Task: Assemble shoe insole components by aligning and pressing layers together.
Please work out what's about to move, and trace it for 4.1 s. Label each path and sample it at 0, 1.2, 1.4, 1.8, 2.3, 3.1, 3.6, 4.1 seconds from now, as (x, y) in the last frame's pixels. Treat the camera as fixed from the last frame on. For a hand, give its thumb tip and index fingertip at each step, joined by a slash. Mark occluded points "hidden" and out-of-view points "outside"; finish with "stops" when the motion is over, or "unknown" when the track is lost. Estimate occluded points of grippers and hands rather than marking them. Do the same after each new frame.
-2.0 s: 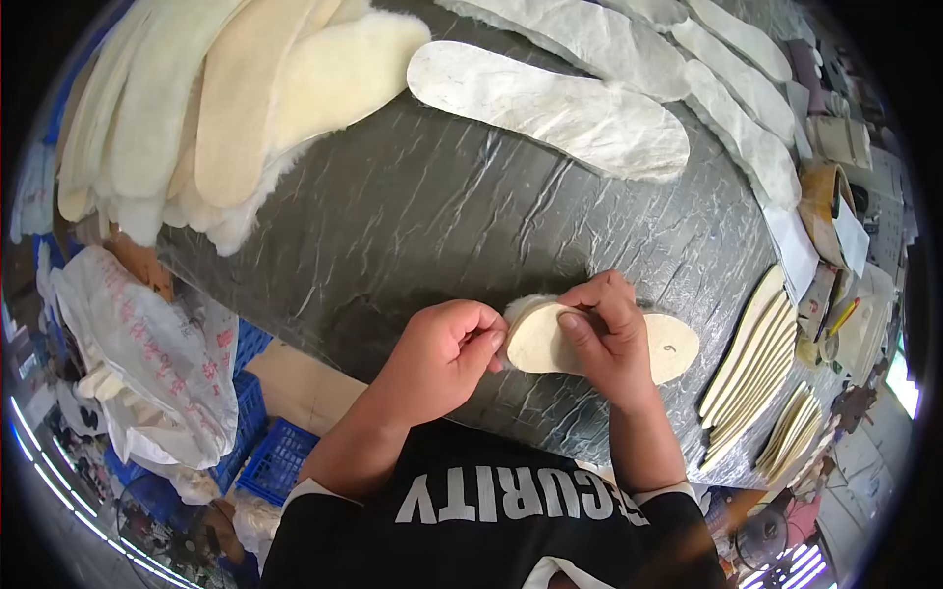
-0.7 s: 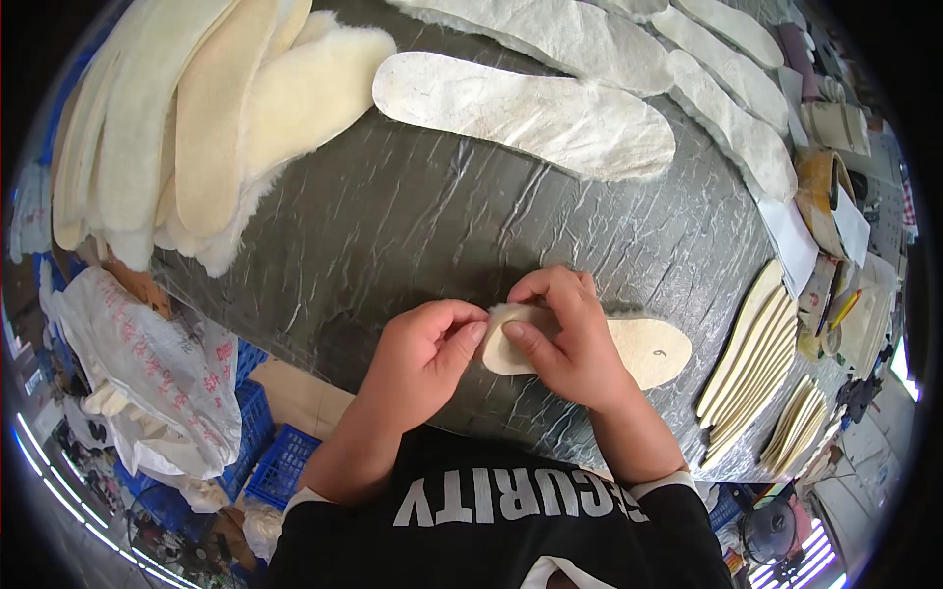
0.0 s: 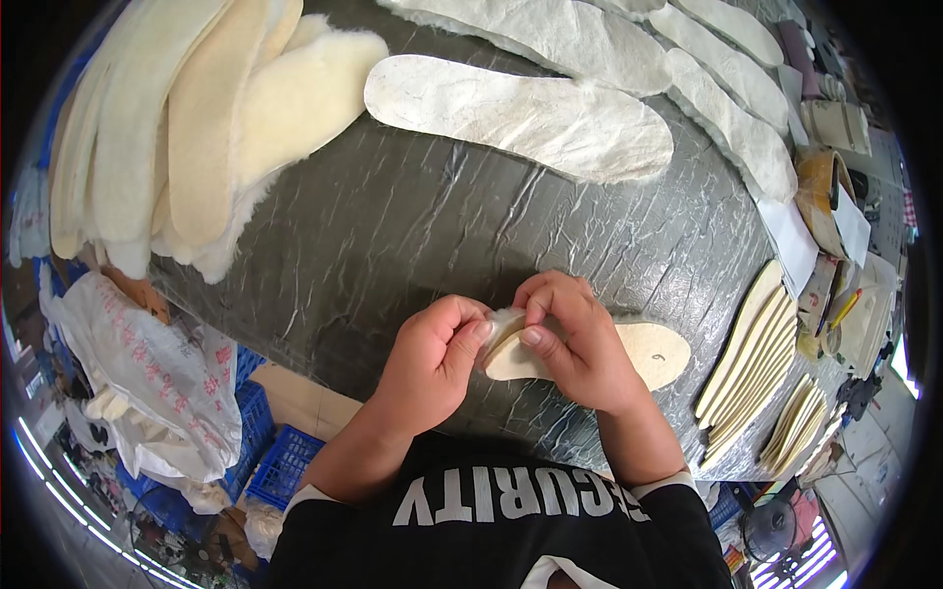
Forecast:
cream insole with fleece layer: (586, 350) (580, 357) (562, 362) (571, 423) (569, 386) (555, 364) (161, 57) (147, 96)
white fleece insole layer: (519, 115) (519, 115) (519, 115) (519, 115) (519, 115) (519, 115) (519, 115) (553, 167)
left hand: (480, 323)/(487, 329) (485, 340)/(482, 330) (470, 305)/(481, 291) (516, 409)/(548, 379) (504, 379)/(509, 347) (502, 381)/(539, 336) (151, 141)/(113, 99) (568, 206)/(565, 198)
right hand: (520, 336)/(535, 324) (524, 367)/(535, 330) (541, 399)/(529, 313) (558, 443)/(520, 378) (556, 383)/(581, 339) (660, 368)/(680, 351) (670, 385)/(701, 374) (678, 403)/(686, 404)

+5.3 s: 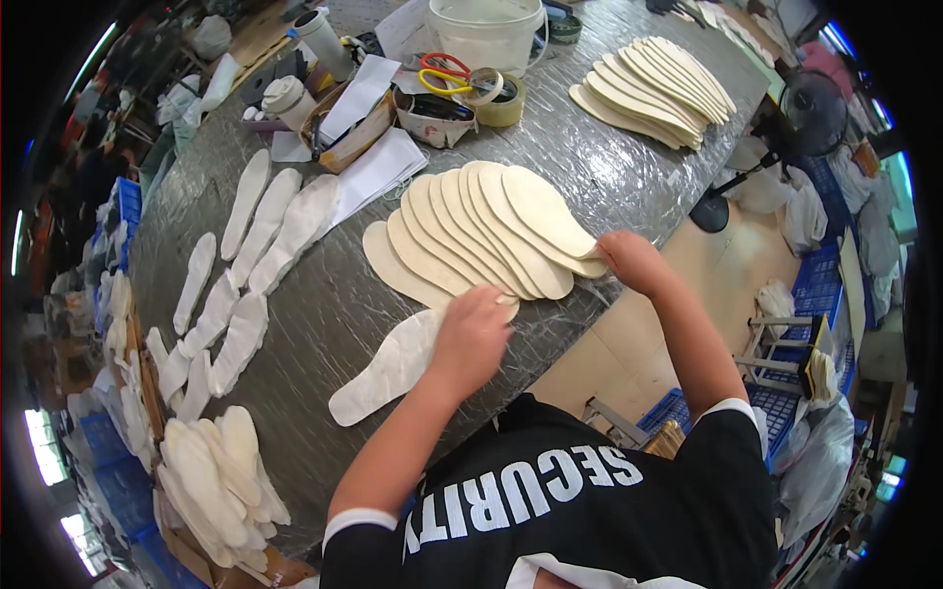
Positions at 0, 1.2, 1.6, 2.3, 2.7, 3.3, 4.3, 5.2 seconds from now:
white fleece insole layer: (395, 364) (395, 364) (395, 364) (395, 393) (420, 362) (402, 379) stops
cream felt insole marked 6: (551, 216) (501, 112) (316, 324) (321, 442) (375, 399) (393, 386) stops
left hand: (508, 334)/(506, 311) (464, 207)/(497, 187) (292, 363)/(322, 311) (310, 460)/(330, 435) (365, 461)/(348, 404) (374, 442)/(365, 395) (373, 434)/(365, 389) (372, 431)/(364, 386)
right hand: (599, 251)/(604, 254) (580, 201)/(578, 187) (447, 391)/(445, 370) (441, 417)/(424, 410) (458, 373)/(454, 348) (444, 364)/(429, 351) stops

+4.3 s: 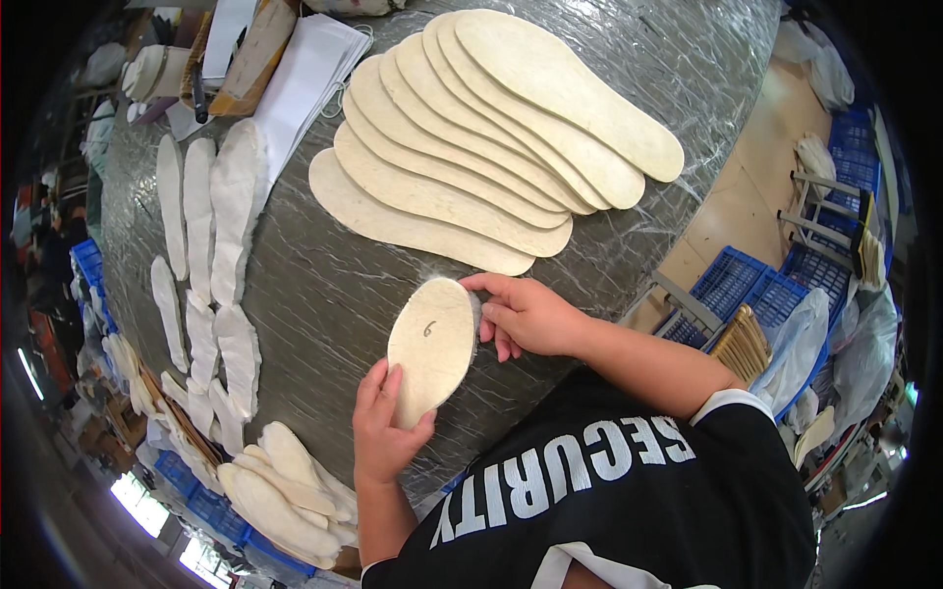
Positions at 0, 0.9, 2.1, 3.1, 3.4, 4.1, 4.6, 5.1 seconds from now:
white fleece insole layer: (439, 345) (438, 343) (421, 353) (412, 359) (408, 361) (407, 365) (409, 362) (415, 364)
cream felt insole marked 6: (429, 353) (424, 349) (438, 355) (431, 369) (426, 370) (429, 371) stops
left hand: (425, 416)/(397, 370) (423, 410)/(395, 364) (443, 404)/(409, 372) (410, 388)/(402, 389) (406, 389)/(397, 390) (395, 404)/(397, 396) (405, 401)/(400, 404) (406, 398)/(405, 400)
right hand: (485, 312)/(457, 293) (481, 313)/(456, 288) (475, 364)/(438, 310) (430, 334)/(419, 321) (433, 343)/(418, 330) (459, 399)/(408, 379) (429, 328)/(412, 315) (436, 339)/(430, 327)

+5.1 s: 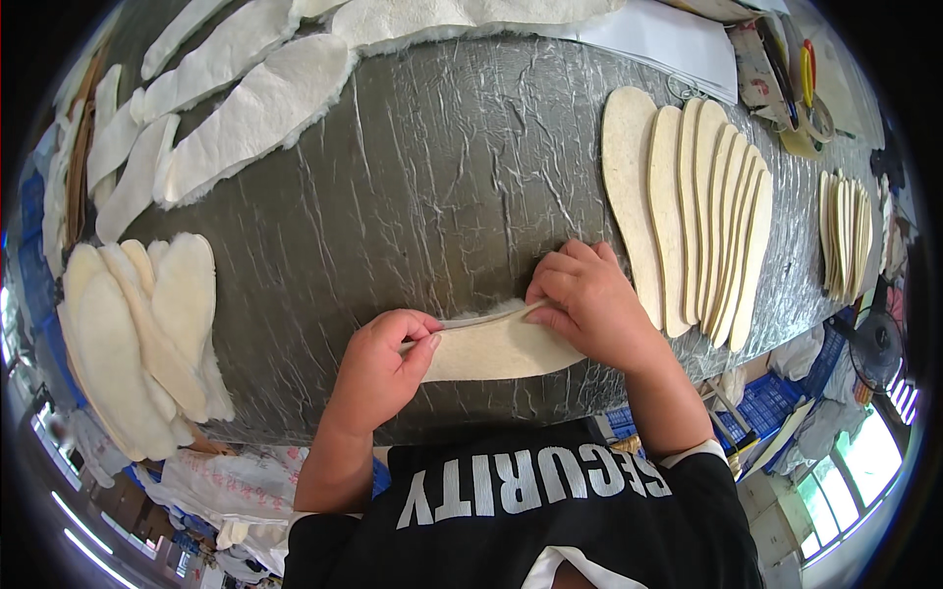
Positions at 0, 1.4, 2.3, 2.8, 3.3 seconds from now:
white fleece insole layer: (489, 321) (513, 330) (515, 334) stops
cream felt insole marked 6: (498, 345) (526, 340) stops
left hand: (430, 342)/(427, 343) (405, 347)/(414, 344) (419, 351)/(428, 353) (420, 358)/(425, 362) (425, 364)/(420, 363)
right hand: (534, 316)/(538, 301) (466, 342)/(471, 333) (470, 334)/(477, 327) stops

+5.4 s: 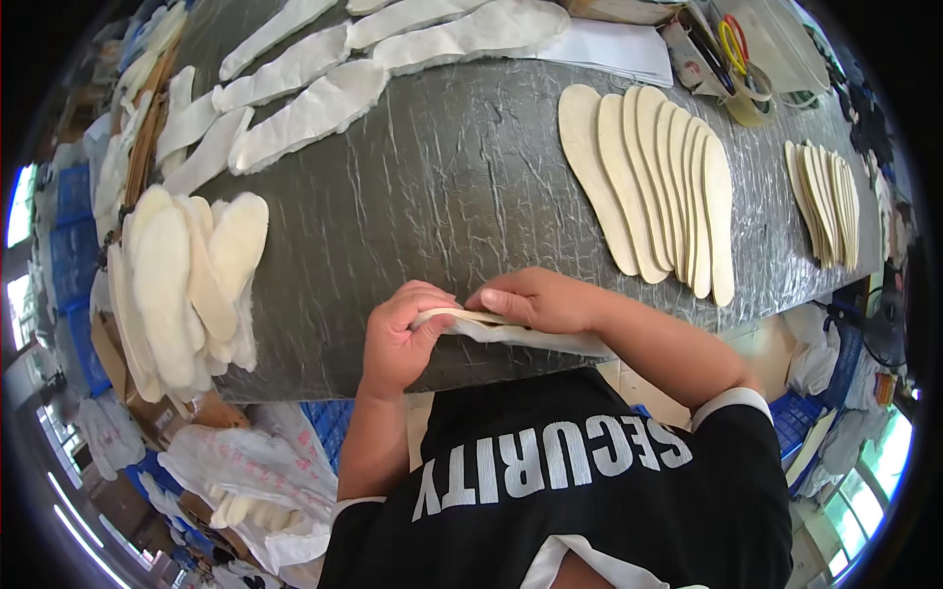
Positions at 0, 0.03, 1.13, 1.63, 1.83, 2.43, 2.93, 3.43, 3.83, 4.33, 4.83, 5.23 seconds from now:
white fleece insole layer: (508, 333) (509, 334) (520, 338) (512, 294) (526, 275) (532, 283) (138, 275) (127, 290) stops
cream felt insole marked 6: (501, 320) (502, 319) (515, 325) (506, 281) (520, 267) (527, 281) (140, 277) hidden hidden hidden hidden hidden
cream felt insole marked 6: (719, 218) (719, 218) (719, 218) (719, 218) (719, 218) (719, 218) (719, 218) (710, 233) (800, 302) (567, 207) (272, 321) (277, 283)
white fleece insole layer: (309, 116) (309, 116) (309, 116) (309, 116) (309, 116) (309, 116) (309, 116) (309, 116) (309, 116) (309, 116) (306, 119) (428, 229)
fanned stack of cream felt insoles: (648, 184) (648, 184) (648, 184) (648, 184) (648, 184) (648, 184) (648, 184) (648, 184) (659, 199) (672, 203) stops
left hand: (460, 326)/(456, 316) (457, 322)/(454, 315) (472, 326)/(472, 320) (442, 309)/(434, 285) (475, 270)/(462, 237) (488, 303)/(473, 286) (154, 331)/(155, 326) (543, 286)/(559, 273) (651, 290)/(655, 284) (517, 225)/(570, 216) (241, 352)/(304, 296) (244, 329)/(326, 275)
right hand: (477, 306)/(474, 316) (479, 308)/(473, 310) (514, 330)/(526, 325) (542, 295)/(532, 278) (488, 272)/(475, 237) (569, 235)/(562, 212) (718, 260)/(729, 256) (693, 267)/(705, 273) (782, 325)/(781, 316) (557, 285)/(563, 269) (375, 108)/(375, 110) (514, 260)/(518, 261)

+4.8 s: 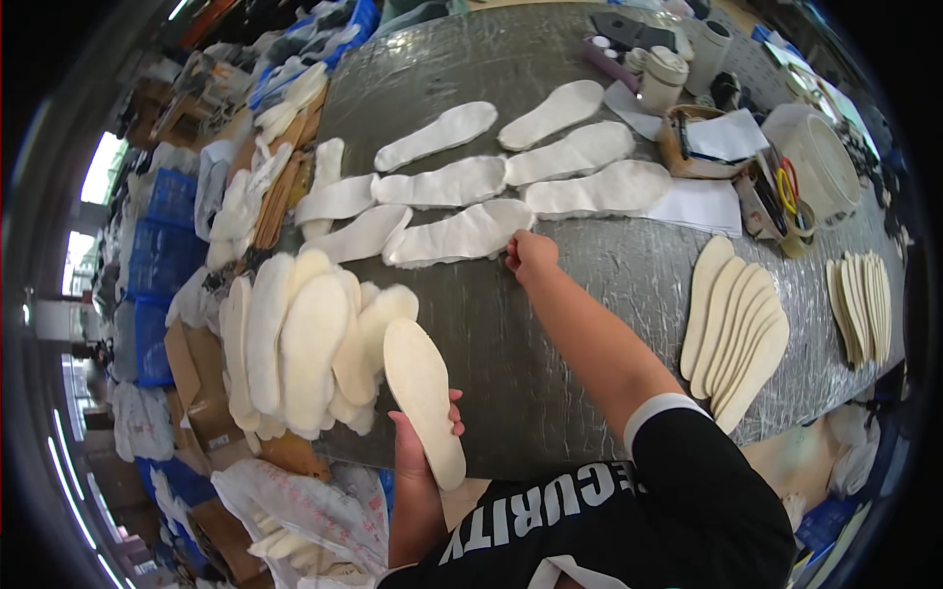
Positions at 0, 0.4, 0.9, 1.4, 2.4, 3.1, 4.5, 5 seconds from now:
cream felt insole marked 6: (423, 398) (447, 371) (494, 355) (599, 379) (600, 385) (598, 381) (621, 382) (614, 376)
white fleece insole layer: (460, 234) (554, 350) (609, 386) (626, 385) (613, 386) (613, 383) (610, 377) (602, 372)
left hand: (382, 415)/(439, 383) (405, 399)/(469, 371) (460, 347)/(501, 346) (564, 439)/(561, 371) (560, 418)/(588, 375) (561, 414)/(586, 371) (571, 424)/(596, 377) (572, 397)/(574, 368)
right hand: (512, 236)/(512, 238) (609, 380)/(612, 381) (647, 403)/(656, 397) (658, 403)/(668, 388) (639, 406)/(635, 380) (639, 406)/(634, 380) (631, 421)/(636, 394) (617, 406)/(624, 375)

